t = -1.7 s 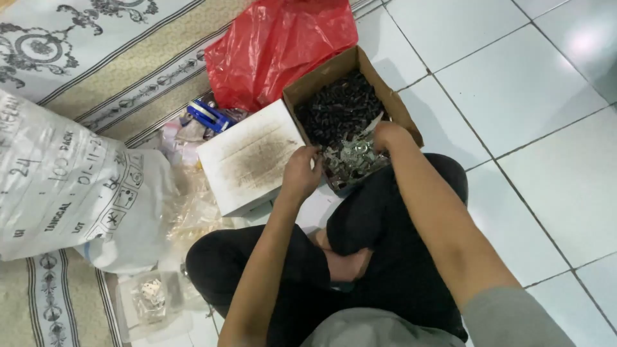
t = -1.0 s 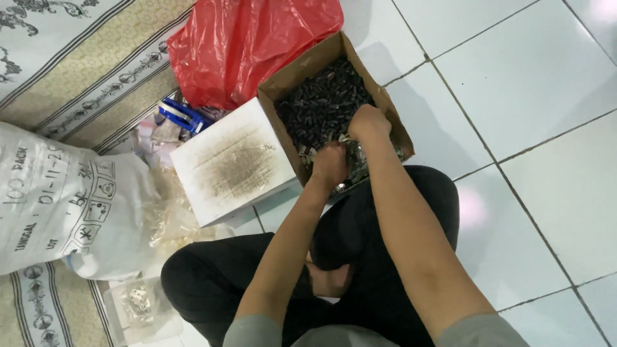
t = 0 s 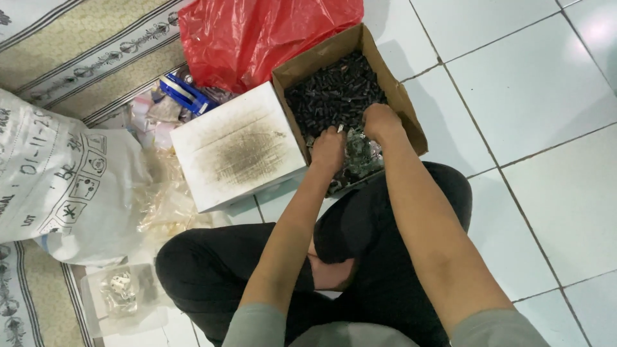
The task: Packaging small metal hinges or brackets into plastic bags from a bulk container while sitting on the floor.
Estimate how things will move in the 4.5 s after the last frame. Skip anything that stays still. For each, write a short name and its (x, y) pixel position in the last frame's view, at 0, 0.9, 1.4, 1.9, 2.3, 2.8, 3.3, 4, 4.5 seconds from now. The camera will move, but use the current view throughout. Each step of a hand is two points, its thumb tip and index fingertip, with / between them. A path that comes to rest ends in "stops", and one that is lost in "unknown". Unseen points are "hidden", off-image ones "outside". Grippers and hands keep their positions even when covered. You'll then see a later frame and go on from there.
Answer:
bunch of small silver metal brackets: hidden hidden hidden (304, 133) (290, 129) (287, 130) (321, 139) (324, 132) (260, 143)
left hand: (337, 144)/(341, 139) (285, 141)/(288, 133) (309, 141)/(316, 132) (292, 121)/(305, 119) (280, 119)/(293, 118) (279, 121)/(290, 118) (324, 126)/(328, 125) (312, 119)/(323, 120) (249, 136)/(265, 130)
right hand: (370, 128)/(369, 129) (365, 143)/(366, 147) (341, 138)/(350, 134) (322, 126)/(325, 118) (314, 141)/(317, 139) (328, 137)/(331, 132) (336, 119)/(343, 114) (330, 116)/(317, 107) (319, 146)/(310, 140)

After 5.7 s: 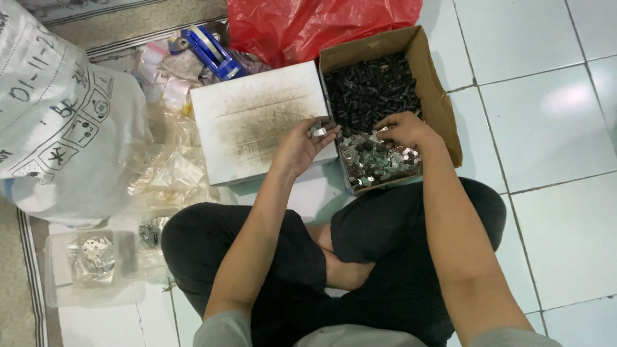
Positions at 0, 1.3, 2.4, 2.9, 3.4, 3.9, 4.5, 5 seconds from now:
bunch of small silver metal brackets: (319, 132) (275, 121) (281, 124) stops
bunch of small silver metal brackets: hidden hidden hidden hidden hidden hidden (391, 136) (377, 136)
left hand: (316, 118)/(329, 117) (266, 123)/(267, 113) (278, 142)/(290, 127) (276, 166)/(280, 148) (286, 183)/(290, 167) (345, 168)/(351, 151) (391, 139)/(388, 132) (375, 123)/(386, 128)
right hand: (377, 136)/(378, 129) (288, 118)/(282, 111) (361, 150)/(360, 141) (384, 142)/(383, 144) (367, 151)/(362, 141) (391, 146)/(392, 137) (393, 135)/(395, 132) (396, 128)/(392, 121)

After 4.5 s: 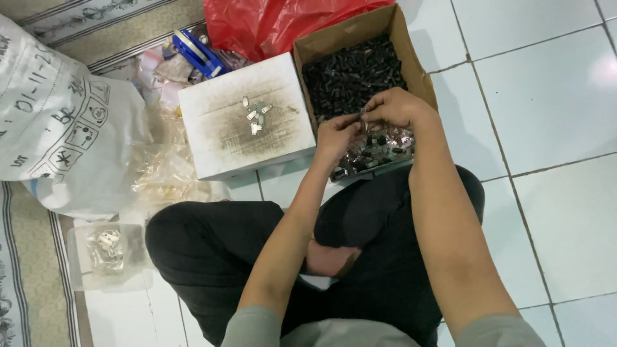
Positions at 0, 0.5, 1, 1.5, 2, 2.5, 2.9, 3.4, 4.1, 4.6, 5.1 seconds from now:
bunch of small silver metal brackets: (362, 120) (350, 120) (318, 122) (287, 135) (283, 138) (286, 140) (283, 142) (316, 122) (350, 105) stops
left hand: (363, 122)/(362, 116) (346, 108)/(360, 112) (308, 106)/(319, 115) (279, 121)/(289, 125) (275, 126)/(287, 129) (279, 127)/(289, 130) (276, 129)/(287, 132) (312, 104)/(322, 106) (345, 96)/(349, 94) (344, 100)/(350, 102) (340, 102)/(350, 102)
right hand: (362, 118)/(367, 115) (364, 111)/(361, 104) (335, 132)/(337, 126) (331, 128)/(325, 118) (346, 131)/(334, 117) (339, 141)/(332, 129) (332, 135)/(331, 135) (357, 98)/(357, 95) (354, 102)/(356, 103) (356, 105)/(358, 101) (359, 99)/(362, 98)

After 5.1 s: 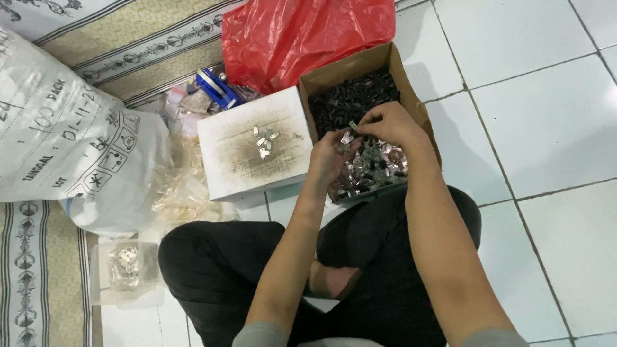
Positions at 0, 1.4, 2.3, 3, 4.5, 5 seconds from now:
bunch of small silver metal brackets: (349, 135) (252, 134) hidden hidden hidden hidden
bunch of small silver metal brackets: hidden hidden (350, 144) (343, 136) (341, 124) (345, 123)
left hand: (340, 130)/(350, 130) (244, 136)/(251, 121) (289, 139)/(294, 128) (334, 124)/(348, 123) (335, 128)/(335, 123) (336, 121)/(339, 122)
right hand: (356, 127)/(359, 126) (339, 154)/(335, 146) (351, 146)/(352, 138) (351, 120)/(346, 108) (342, 128)/(346, 128) (357, 124)/(361, 124)

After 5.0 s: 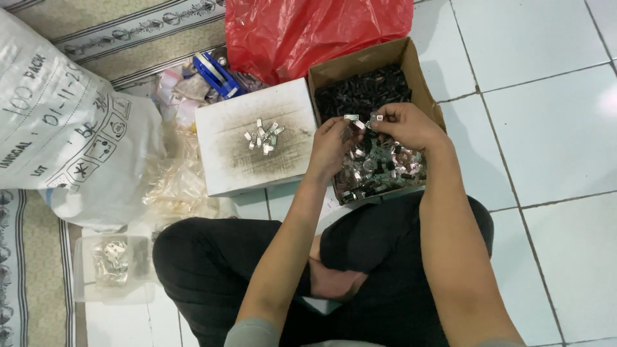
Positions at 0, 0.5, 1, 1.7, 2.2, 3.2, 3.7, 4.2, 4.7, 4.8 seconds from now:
bunch of small silver metal brackets: (359, 121) (357, 121) (327, 115) (267, 122) hidden hidden hidden hidden hidden hidden
left hand: (348, 119)/(352, 120) (348, 116)/(350, 118) (323, 114)/(327, 115) (245, 129)/(253, 118) (254, 139)/(251, 132) (246, 138)/(240, 130) (231, 138)/(233, 126) (247, 128)/(246, 119) (295, 139)/(298, 127) (324, 141)/(327, 131)
right hand: (372, 124)/(375, 124) (356, 127)/(361, 116) (322, 117)/(328, 107) (284, 121)/(282, 113) (275, 133)/(273, 128) (283, 139)/(278, 129) (297, 123)/(288, 111) (351, 166)/(351, 149) (366, 151)/(369, 144) (362, 148)/(369, 142)

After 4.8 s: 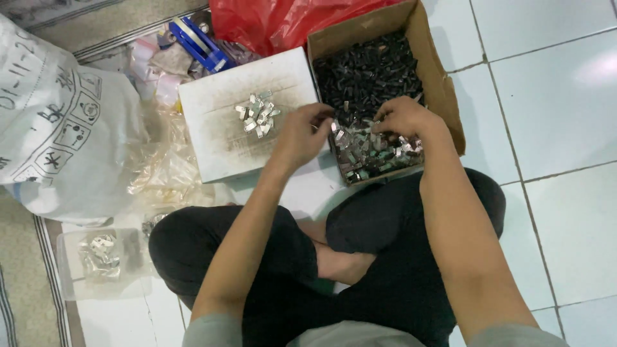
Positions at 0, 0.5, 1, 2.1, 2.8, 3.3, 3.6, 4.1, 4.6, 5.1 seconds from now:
bunch of small silver metal brackets: (373, 125) (377, 121) (374, 117) (331, 115) (235, 110) hidden hidden hidden hidden hidden
small silver metal bracket: hidden hidden hidden hidden hidden hidden hidden hidden (338, 109) (264, 105)
left hand: (332, 121)/(333, 110) (370, 120)/(369, 111) (370, 115)/(370, 108) (329, 114)/(336, 101) (228, 123)/(225, 105) (239, 120)/(239, 105) (245, 131)/(247, 113) (245, 137)/(243, 122) (229, 126)/(224, 113) (245, 133)/(234, 112)
right hand: (370, 128)/(376, 120) (379, 121)/(382, 114) (381, 119)/(378, 111) (386, 96)/(385, 89) (279, 124)/(280, 97) (359, 90)/(357, 78) (345, 131)/(335, 120) (350, 129)/(343, 128) (337, 109)/(346, 100) (266, 111)/(259, 98)

